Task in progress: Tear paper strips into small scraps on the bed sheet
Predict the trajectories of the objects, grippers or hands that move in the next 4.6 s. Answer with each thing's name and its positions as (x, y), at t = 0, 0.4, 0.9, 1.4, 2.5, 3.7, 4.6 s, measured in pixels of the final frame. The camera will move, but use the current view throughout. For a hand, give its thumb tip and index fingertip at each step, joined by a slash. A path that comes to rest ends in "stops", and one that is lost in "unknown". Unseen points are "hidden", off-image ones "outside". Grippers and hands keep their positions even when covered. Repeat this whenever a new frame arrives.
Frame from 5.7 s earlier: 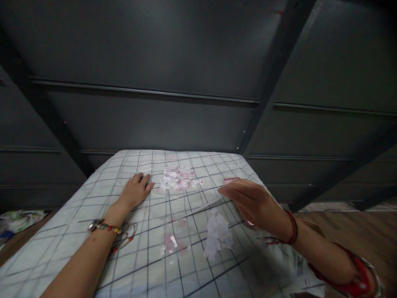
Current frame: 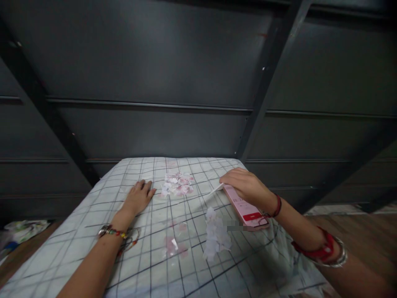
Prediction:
white plastic tweezers: (217, 190) (191, 182) (188, 183) (190, 185) (191, 188) (191, 194) (210, 199)
right hand: (228, 181)/(217, 186) (201, 177)/(194, 177) (198, 181)/(193, 182) (198, 180)/(194, 183) (202, 183)/(195, 189) (202, 186)/(197, 194) (217, 180)/(210, 189)

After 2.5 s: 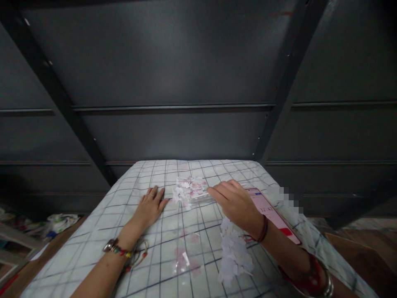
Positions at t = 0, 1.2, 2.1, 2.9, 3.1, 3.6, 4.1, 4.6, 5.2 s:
white plastic tweezers: (203, 196) (204, 203) (225, 210) (210, 191) (213, 195) (219, 199) (218, 200) (223, 212) (228, 210)
small white paper scrap: hidden hidden hidden (196, 199) (199, 206) (203, 211) (208, 230) (214, 234) (217, 235)
right hand: (216, 191)/(208, 197) (216, 194)/(211, 203) (234, 187)/(225, 198) (222, 186)/(212, 188) (228, 186)/(218, 191) (233, 186)/(224, 192) (233, 187)/(225, 193) (234, 192)/(227, 204) (240, 188)/(232, 199)

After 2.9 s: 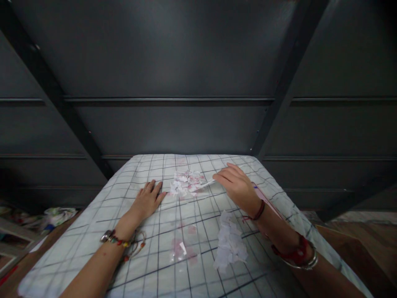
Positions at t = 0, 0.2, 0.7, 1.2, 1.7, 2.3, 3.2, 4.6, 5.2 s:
white plastic tweezers: (208, 184) (211, 188) (216, 192) (215, 193) (220, 204) (225, 202) (220, 206) (213, 184) (214, 185)
small white paper scrap: (194, 191) (197, 198) (200, 203) (205, 221) (211, 224) (213, 226) (206, 225) hidden hidden
right hand: (219, 179)/(210, 181) (225, 178)/(215, 184) (230, 179)/(221, 185) (230, 180)/(222, 186) (231, 185)/(224, 197) (237, 181)/(229, 191) (236, 184)/(226, 195) (234, 180)/(220, 182) (234, 182)/(220, 182)

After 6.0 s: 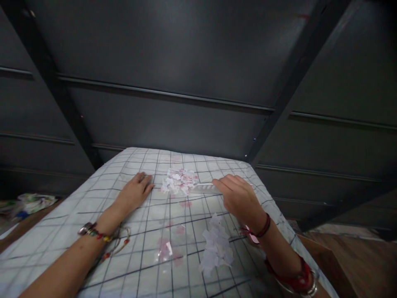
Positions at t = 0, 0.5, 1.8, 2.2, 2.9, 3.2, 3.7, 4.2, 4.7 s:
white plastic tweezers: (206, 186) (201, 187) (202, 186) (200, 189) (200, 188) (198, 193) (198, 189) (195, 191) (198, 193)
right hand: (227, 187)/(212, 188) (223, 188)/(208, 188) (223, 187)/(209, 188) (221, 187)/(207, 188) (220, 187)/(206, 190) (219, 188)/(205, 191) (217, 187)/(203, 188) (217, 188)/(202, 190) (220, 190)/(206, 193)

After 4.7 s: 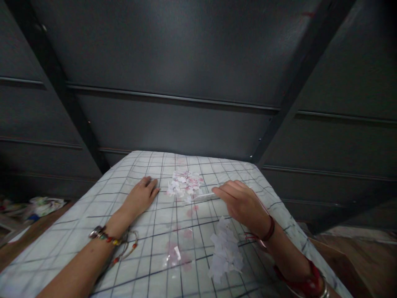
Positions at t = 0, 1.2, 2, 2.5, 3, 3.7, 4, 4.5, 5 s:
white plastic tweezers: (206, 196) (205, 191) (211, 188) (208, 188) (211, 196) (204, 197) (204, 196) (199, 198) (198, 197)
right hand: (229, 192)/(214, 196) (226, 190)/(213, 192) (233, 187)/(219, 189) (230, 187)/(216, 189) (234, 192)/(219, 195) (226, 194)/(213, 199) (225, 193)/(213, 198) (220, 195)/(207, 199) (217, 196)/(204, 197)

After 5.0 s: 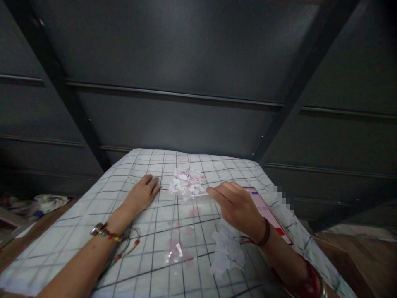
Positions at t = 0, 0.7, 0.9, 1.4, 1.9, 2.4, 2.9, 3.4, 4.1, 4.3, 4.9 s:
white plastic tweezers: (200, 195) (201, 195) (203, 196) (198, 192) (192, 191) (190, 195) (191, 200) (194, 198) (195, 193) (202, 193) (195, 195)
right hand: (219, 194)/(205, 195) (220, 191)/(209, 196) (222, 191)/(209, 196) (214, 191)/(203, 192) (205, 190)/(198, 191) (203, 194)/(196, 195) (203, 197)/(197, 200) (206, 193)/(198, 196) (212, 191)/(203, 196) (222, 190)/(208, 195) (212, 192)/(201, 195)

